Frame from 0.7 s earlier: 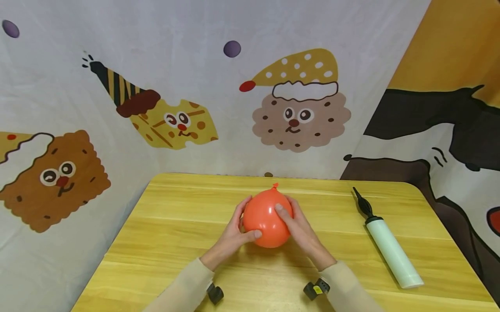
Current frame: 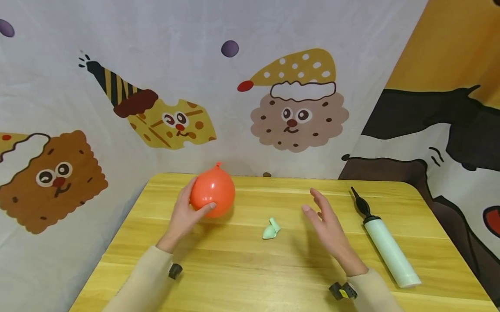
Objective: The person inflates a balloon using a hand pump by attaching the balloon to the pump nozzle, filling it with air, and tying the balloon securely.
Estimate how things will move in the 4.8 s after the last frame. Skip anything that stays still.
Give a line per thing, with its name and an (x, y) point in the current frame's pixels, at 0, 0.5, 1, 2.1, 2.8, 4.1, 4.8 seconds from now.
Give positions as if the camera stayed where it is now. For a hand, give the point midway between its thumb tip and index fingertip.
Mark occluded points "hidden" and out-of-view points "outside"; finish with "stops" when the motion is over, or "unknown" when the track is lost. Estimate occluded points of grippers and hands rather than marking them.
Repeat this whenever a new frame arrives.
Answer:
red inflated balloon: (213, 193) (193, 190) (193, 188) (206, 179) stops
mint green balloon: (271, 229) (271, 229) (271, 229) (271, 229) (271, 234) (246, 219) (236, 209)
left hand: (206, 191) (184, 184) (180, 182) (265, 220) (275, 231) (242, 216) (235, 213)
right hand: (310, 198) (315, 201) (315, 205) (322, 220) (328, 226) (334, 222) (359, 216)

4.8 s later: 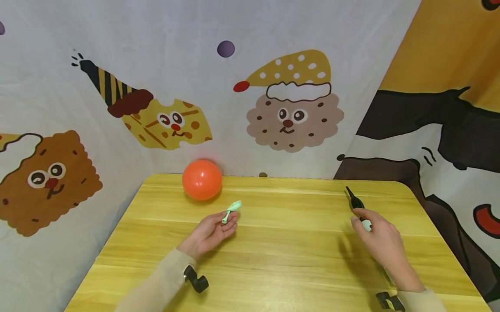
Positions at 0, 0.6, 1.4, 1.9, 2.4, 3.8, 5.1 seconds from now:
mint green balloon: (233, 209) (227, 215) (228, 207) (230, 206) (234, 202) (243, 205) (242, 201)
mint and black hand pump: (369, 225) (369, 225) (376, 240) (373, 234) (342, 234) (292, 253) (285, 248)
left hand: (231, 213) (230, 212) (230, 203) (230, 200) (235, 197) (246, 200) (253, 202)
right hand: (354, 215) (374, 218) (379, 246) (380, 239) (345, 236) (299, 259) (289, 253)

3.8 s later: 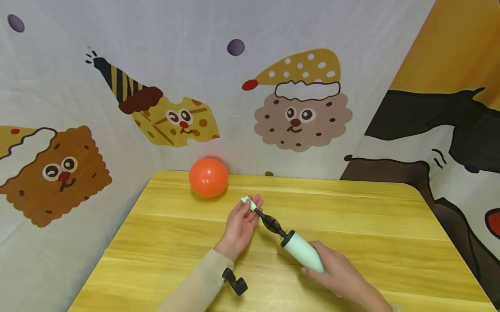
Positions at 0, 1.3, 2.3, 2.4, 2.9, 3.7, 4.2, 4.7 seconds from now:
mint green balloon: (249, 203) (248, 199) (245, 193) (246, 195) (243, 194) (245, 195) (243, 195) (249, 191)
mint and black hand pump: (301, 250) (294, 244) (292, 239) (291, 240) (290, 242) (292, 238) (292, 236) (293, 233)
left hand: (252, 199) (259, 200) (257, 196) (256, 196) (258, 197) (262, 198) (257, 198) (263, 197)
right hand: (304, 259) (294, 252) (293, 246) (291, 248) (289, 250) (294, 244) (297, 244) (298, 242)

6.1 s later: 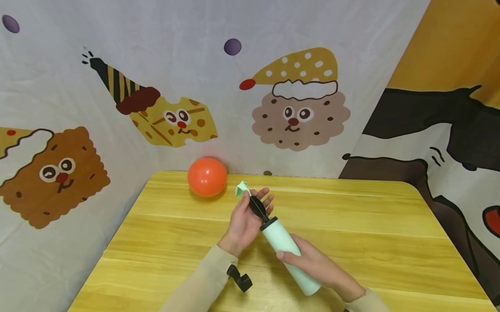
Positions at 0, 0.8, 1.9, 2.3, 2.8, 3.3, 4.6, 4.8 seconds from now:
mint green balloon: (242, 188) (226, 181) (215, 170) (188, 171) (214, 173) (196, 171) (205, 168) (189, 163)
mint and black hand pump: (282, 243) (278, 247) (278, 246) (284, 257) (269, 240) (264, 244) (262, 242) (270, 251)
left hand: (252, 192) (239, 188) (232, 185) (207, 184) (234, 192) (215, 187) (220, 184) (207, 179)
right hand: (280, 249) (280, 256) (281, 257) (293, 267) (272, 249) (269, 254) (266, 251) (277, 262)

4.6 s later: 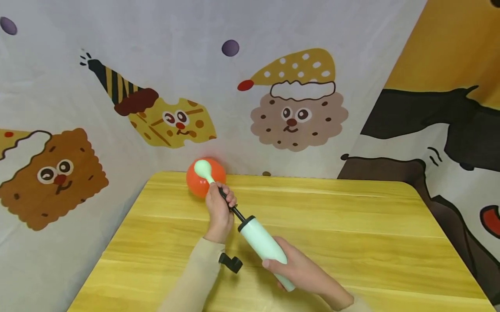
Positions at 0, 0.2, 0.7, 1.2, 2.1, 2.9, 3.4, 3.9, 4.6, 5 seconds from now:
mint green balloon: (203, 169) (187, 164) (209, 175) (200, 169) (208, 172) (212, 175) (191, 167) (188, 174) (194, 165) (176, 162)
mint and black hand pump: (260, 243) (269, 252) (263, 245) (265, 245) (256, 235) (263, 245) (265, 248) (265, 255) (262, 240) (273, 250)
left hand: (218, 185) (205, 180) (226, 192) (217, 186) (226, 192) (229, 196) (211, 186) (209, 190) (217, 187) (200, 182)
right hand: (265, 252) (276, 263) (267, 252) (272, 253) (260, 241) (268, 251) (272, 254) (271, 262) (268, 249) (282, 260)

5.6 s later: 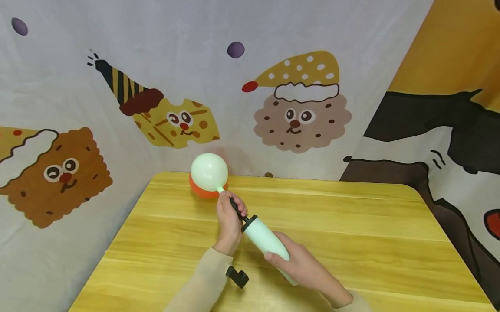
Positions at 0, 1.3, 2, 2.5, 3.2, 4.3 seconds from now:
mint green balloon: (209, 172) (214, 174) (185, 159) (208, 172) (186, 158) (195, 160)
mint and black hand pump: (264, 240) (267, 239) (280, 249) (267, 241) (279, 250) (275, 244)
left hand: (230, 194) (235, 197) (209, 181) (232, 196) (211, 180) (221, 184)
right hand: (267, 245) (270, 244) (290, 263) (272, 248) (291, 259) (285, 251)

